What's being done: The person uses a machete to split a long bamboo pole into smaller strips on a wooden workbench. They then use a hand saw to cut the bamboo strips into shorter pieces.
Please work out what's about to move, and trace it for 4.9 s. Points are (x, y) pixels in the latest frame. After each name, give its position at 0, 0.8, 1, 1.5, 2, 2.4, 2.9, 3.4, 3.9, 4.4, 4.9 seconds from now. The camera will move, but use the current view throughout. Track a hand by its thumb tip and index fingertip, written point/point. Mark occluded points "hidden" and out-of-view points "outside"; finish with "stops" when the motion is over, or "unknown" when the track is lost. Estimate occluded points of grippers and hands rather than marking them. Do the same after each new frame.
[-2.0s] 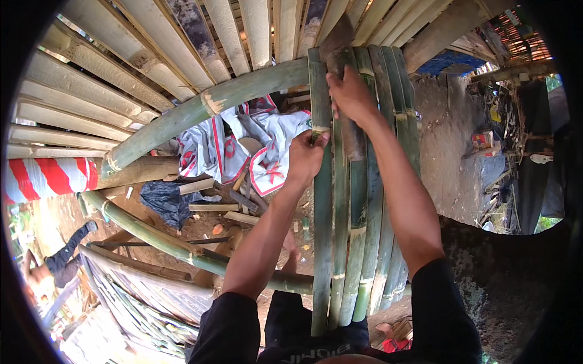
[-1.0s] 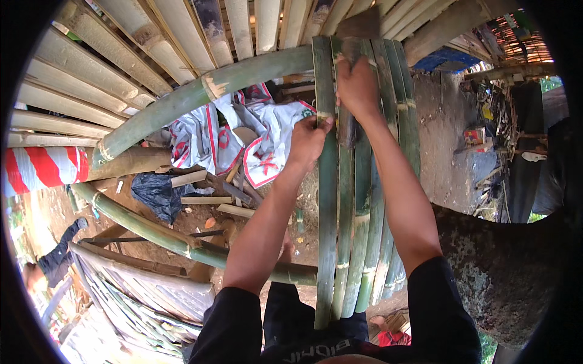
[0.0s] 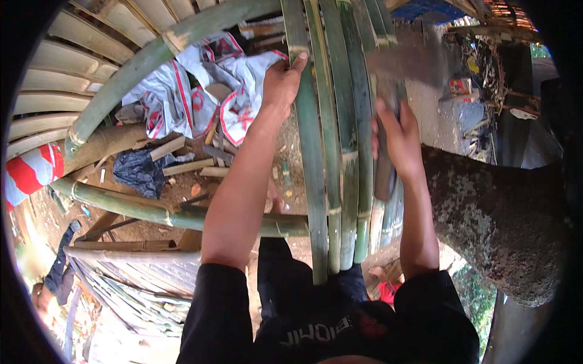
hatchet with dark handle: (392, 105) (394, 261) (391, 271) (340, 229) (373, 138) (381, 185) stops
wide green bamboo slat: hidden hidden hidden hidden hidden hidden hidden (363, 222) (363, 222) (357, 210) (367, 208)
left hand: (301, 56)/(301, 66) (312, 136)/(286, 116) (309, 258)/(296, 244) (315, 256)/(314, 248) (298, 295)/(295, 289) (289, 312)/(288, 308) (218, 341)/(214, 338) (185, 334)/(173, 323) (250, 323)/(244, 320) (252, 299)/(246, 299) (269, 294)/(258, 293)
right hand: (381, 101)/(381, 112) (386, 259)/(385, 259) (382, 270)/(383, 266) (329, 233)/(336, 214) (372, 153)/(382, 128) (376, 219)/(380, 204) (337, 276)/(334, 266) (340, 301)/(338, 299) (336, 282)/(332, 282) (340, 234)/(340, 236) (337, 242)/(338, 244)

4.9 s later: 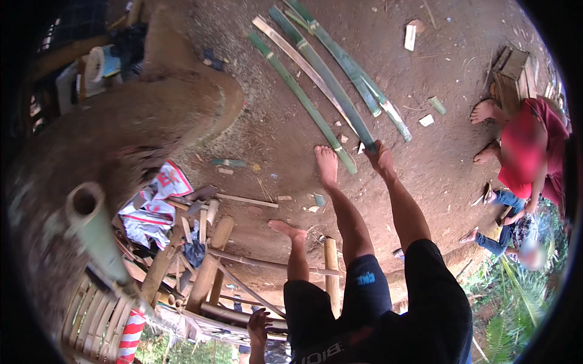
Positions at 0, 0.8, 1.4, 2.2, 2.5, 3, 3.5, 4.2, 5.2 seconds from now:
wide green bamboo slat: (326, 76) outside (182, 356) (126, 282) (117, 265) (120, 259) (129, 259) (125, 262) (121, 259)
left hand: (262, 312)/(264, 310) (232, 326)/(231, 317) outside (117, 267)/(113, 263) (115, 249)/(111, 245) (118, 245)/(118, 236) (119, 237)/(118, 234) (116, 242)/(117, 242) (117, 242)/(118, 243)
right hand: (363, 150)/(373, 147) outside/(350, 363) outside/(353, 361) (200, 341)/(195, 328) (185, 319)/(184, 309) (199, 305)/(200, 305) stops

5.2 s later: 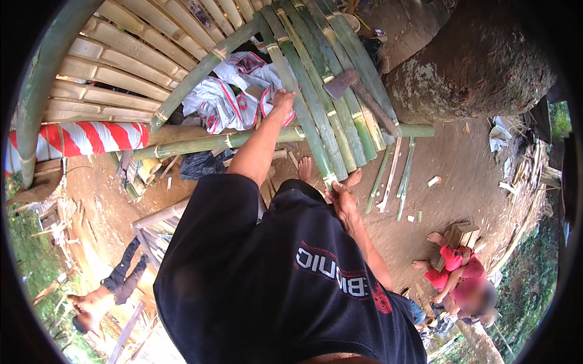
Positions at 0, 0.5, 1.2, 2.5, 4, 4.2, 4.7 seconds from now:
wide green bamboo slat: (297, 102) (294, 101) (380, 132) (294, 137) (295, 98) stops
left hand: (294, 92)/(290, 92) (292, 93)/(288, 91) (327, 124)/(332, 96) (270, 116)/(270, 113) (283, 70)/(281, 68) stops
right hand: (335, 182)/(331, 183) (335, 182)/(331, 183) (476, 192)/(471, 185) (365, 216)/(361, 213) (328, 182)/(327, 189) stops

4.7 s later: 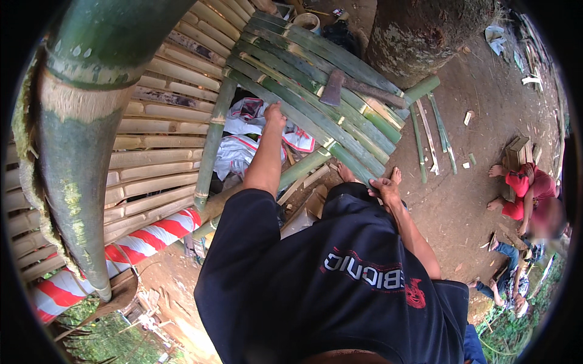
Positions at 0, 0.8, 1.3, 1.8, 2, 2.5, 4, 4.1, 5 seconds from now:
wide green bamboo slat: (301, 121) (302, 124) (303, 126) (310, 132) stops
left hand: (278, 100)/(276, 100) (277, 101)/(275, 101) (271, 114)/(266, 113) (358, 213)/(357, 207) (372, 212)/(373, 206) (390, 203)/(387, 200) (377, 245)/(375, 244) (377, 249)/(375, 248) (365, 199)/(370, 196)
right hand: (371, 179)/(372, 184) (369, 181)/(380, 177) (369, 178)/(371, 184) (427, 185)/(428, 187) (441, 183)/(441, 184) (447, 161)/(447, 162) (434, 169)/(435, 173) (436, 170)/(436, 172) (379, 186)/(382, 188)

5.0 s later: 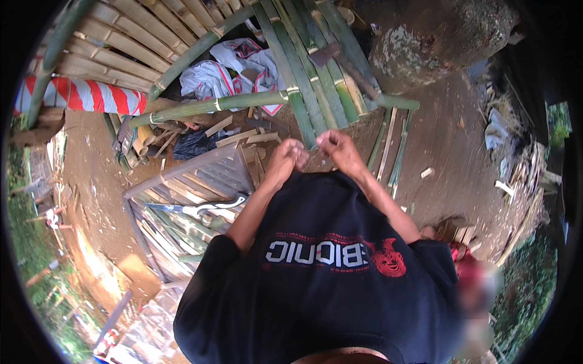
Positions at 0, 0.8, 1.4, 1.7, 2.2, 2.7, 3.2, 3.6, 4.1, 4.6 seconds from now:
hatchet with dark handle: (343, 64) (340, 62) (341, 61) (352, 98) (338, 105) (307, 95) (316, 95) (314, 93) stops
left hand: (298, 148)/(304, 149) (297, 122)/(298, 121) (287, 93)/(286, 92) (290, 93)/(290, 92) (292, 94)/(292, 91) (293, 96)/(293, 92) (295, 109)/(293, 112) (302, 111)/(305, 115) stops
right hand: (317, 140)/(319, 145) (348, 81)/(355, 68) (347, 75)/(354, 68) (350, 116)/(355, 115) (334, 124)/(342, 123) (310, 111)/(320, 109) (320, 114)/(328, 117) (318, 112)/(327, 115) stops

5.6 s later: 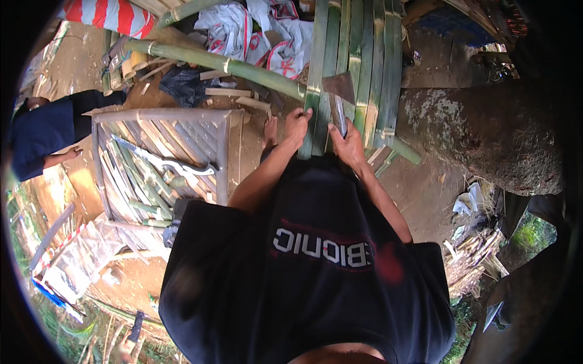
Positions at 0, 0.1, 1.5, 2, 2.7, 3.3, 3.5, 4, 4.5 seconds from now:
hatchet with dark handle: (338, 106) (338, 105) (327, 104) (340, 109) (317, 107) (328, 104) (332, 104) (327, 101) (334, 105)
wide green bamboo slat: (316, 68) (317, 66) (317, 67) (323, 71) (312, 56) (309, 62) (313, 66) stops
left hand: (314, 111)/(311, 117) (314, 109)/(311, 115) (313, 108)/(311, 114) (310, 112)/(309, 113) (299, 106)/(302, 107) (301, 106)/(300, 106) (306, 110)/(305, 114) (313, 108)/(309, 113) (307, 109)/(305, 117)
right hand: (330, 126)/(337, 131) (330, 127)/(336, 132) (324, 127)/(330, 124) (324, 128)/(329, 130) (314, 128)/(320, 125) (323, 122)/(330, 125) (325, 119)/(335, 121) (325, 117)/(336, 118) (329, 120)/(337, 124)

